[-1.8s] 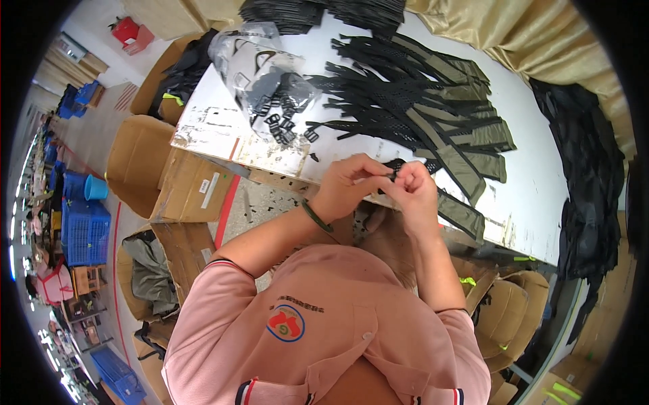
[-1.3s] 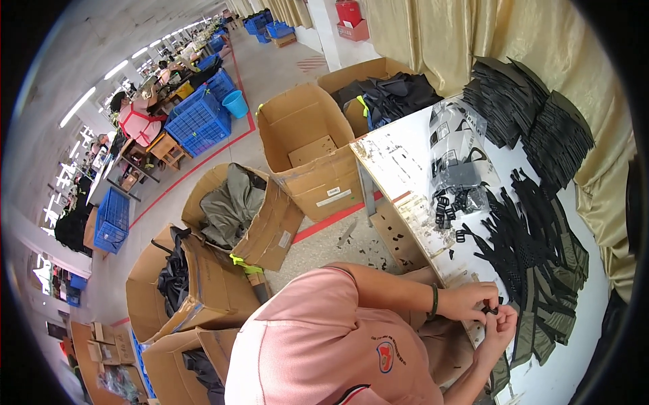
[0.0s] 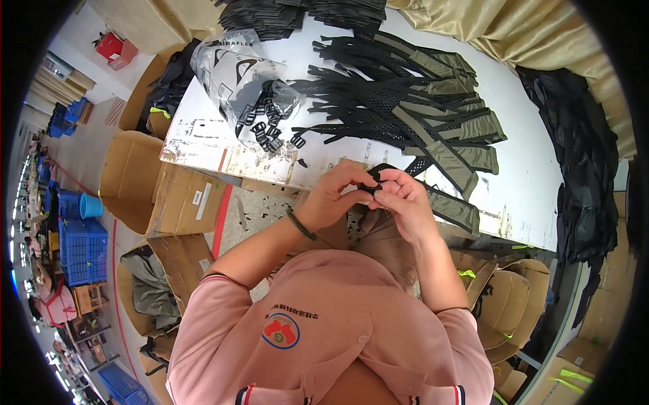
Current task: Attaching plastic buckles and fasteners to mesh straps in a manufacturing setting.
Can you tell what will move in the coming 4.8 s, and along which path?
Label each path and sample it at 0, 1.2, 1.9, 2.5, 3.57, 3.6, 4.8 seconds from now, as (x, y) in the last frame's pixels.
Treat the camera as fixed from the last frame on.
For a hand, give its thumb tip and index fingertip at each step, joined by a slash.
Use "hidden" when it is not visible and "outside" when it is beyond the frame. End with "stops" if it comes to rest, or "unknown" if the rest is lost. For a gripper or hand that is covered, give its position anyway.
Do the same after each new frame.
olive and black mesh strap: (436, 200) (443, 216) (352, 249) stops
olive and black mesh strap: (421, 137) (421, 137) (416, 129) (395, 141) (378, 215) (376, 220) (348, 206)
black plastic buckle: (371, 187) (367, 206) (279, 236) hidden hidden hidden hidden
black plastic buckle: (298, 141) (298, 141) (298, 141) (298, 141) (298, 141) (298, 141) (318, 162)
left hand: (364, 199)/(371, 184) (365, 221)/(368, 210) (269, 203)/(260, 201) (371, 182)/(370, 148) (308, 175)/(308, 172) (306, 177)/(307, 175) (320, 167)/(319, 159)
right hand: (383, 190)/(383, 176) (389, 182)/(385, 180) (429, 173)/(437, 154) (396, 158)/(419, 136) (431, 237)/(433, 230) (425, 233)/(426, 224) (332, 180)/(326, 181)

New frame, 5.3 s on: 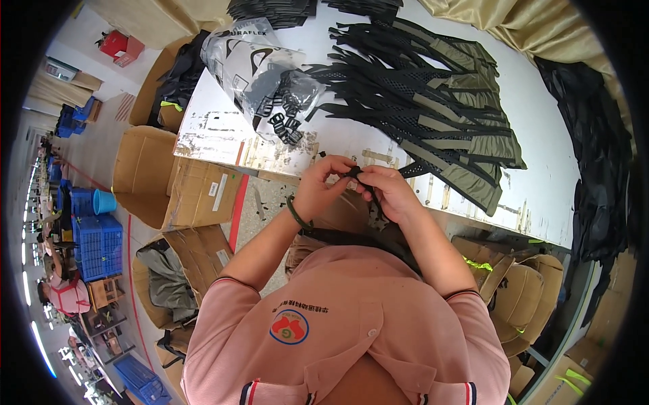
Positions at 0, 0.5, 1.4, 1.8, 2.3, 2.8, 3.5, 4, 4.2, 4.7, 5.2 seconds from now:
olive and black mesh strap: (379, 211) (381, 214) (383, 220) (391, 218) (385, 222) (382, 220) (380, 219) (375, 215) (375, 216) (380, 222) (389, 211)
black plastic buckle: (353, 173) (357, 180) (356, 190) (360, 189) (360, 194) (357, 195) (359, 184) (367, 179) (366, 180) (377, 188) (366, 187)
left hand: (345, 181)/(347, 170) (349, 193)/(350, 177) (349, 201)/(358, 182) (352, 201)/(361, 180) (354, 208)/(363, 187) (349, 208)/(359, 189) (347, 182)/(357, 176) (364, 173)/(364, 178) (366, 174)/(363, 174) (371, 192)/(369, 184) (369, 200)/(367, 183)
right hand: (364, 175)/(357, 177) (370, 180)/(363, 183) (367, 196)/(364, 199) (373, 193)/(365, 198) (371, 200)/(366, 204) (368, 201)/(365, 199) (369, 196)/(367, 175) (376, 190)/(374, 186) (376, 194)/(377, 189) (371, 197)/(385, 188) (380, 175)/(376, 175)

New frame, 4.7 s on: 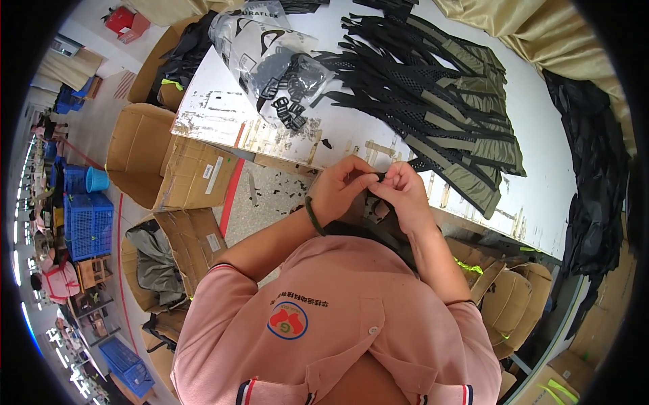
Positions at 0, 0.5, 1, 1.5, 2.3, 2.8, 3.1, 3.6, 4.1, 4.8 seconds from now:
olive and black mesh strap: (380, 213) (391, 201) (402, 228) (378, 225) (376, 232) stops
olive and black mesh strap: (444, 162) (444, 162) (444, 162) (440, 158) (433, 185) (394, 217) (415, 230) (418, 224) (405, 210) (387, 201)
black plastic buckle: (379, 177) (369, 177) (374, 189) (302, 201) hidden hidden hidden hidden hidden hidden
left hand: (372, 181)/(371, 174) (369, 190)/(369, 172) (379, 201)/(383, 190) (303, 203)/(296, 190) (384, 132)/(393, 140) (316, 171)/(315, 171) (334, 202)/(336, 195) (356, 208)/(359, 198) (335, 186)/(337, 183) (304, 128)/(297, 115)
right hand: (373, 187)/(387, 179) (383, 165)/(379, 165) (387, 179)/(385, 179) (414, 159)/(419, 149) (463, 215)/(463, 215) (405, 225)/(410, 219) (378, 224)/(378, 216) (374, 212)/(371, 202) (350, 190)/(350, 183) (352, 160)/(352, 160)

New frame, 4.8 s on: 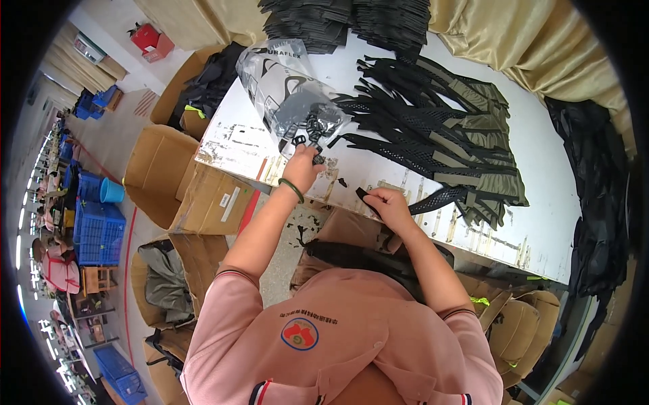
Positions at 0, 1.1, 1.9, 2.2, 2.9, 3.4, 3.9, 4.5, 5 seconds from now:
black plastic buckle: (317, 159) (374, 211) (375, 216) (380, 213) (389, 205) (383, 209) (397, 216) (393, 216) (388, 213)
left hand: (322, 167)/(316, 155) (370, 207)/(381, 200) (371, 211)/(381, 207) (375, 210)/(386, 202) (387, 201)/(390, 201) (381, 204)/(378, 203) (387, 219)/(388, 213) (385, 230)/(389, 217) (383, 219)/(382, 208)
right hand: (366, 200)/(365, 200) (384, 218)/(380, 217) (383, 224)/(383, 218) (385, 223)/(385, 222) (397, 214)/(396, 211) (384, 222)/(395, 212) (394, 226)/(408, 219) (397, 226)/(409, 216) (393, 221)/(403, 211)

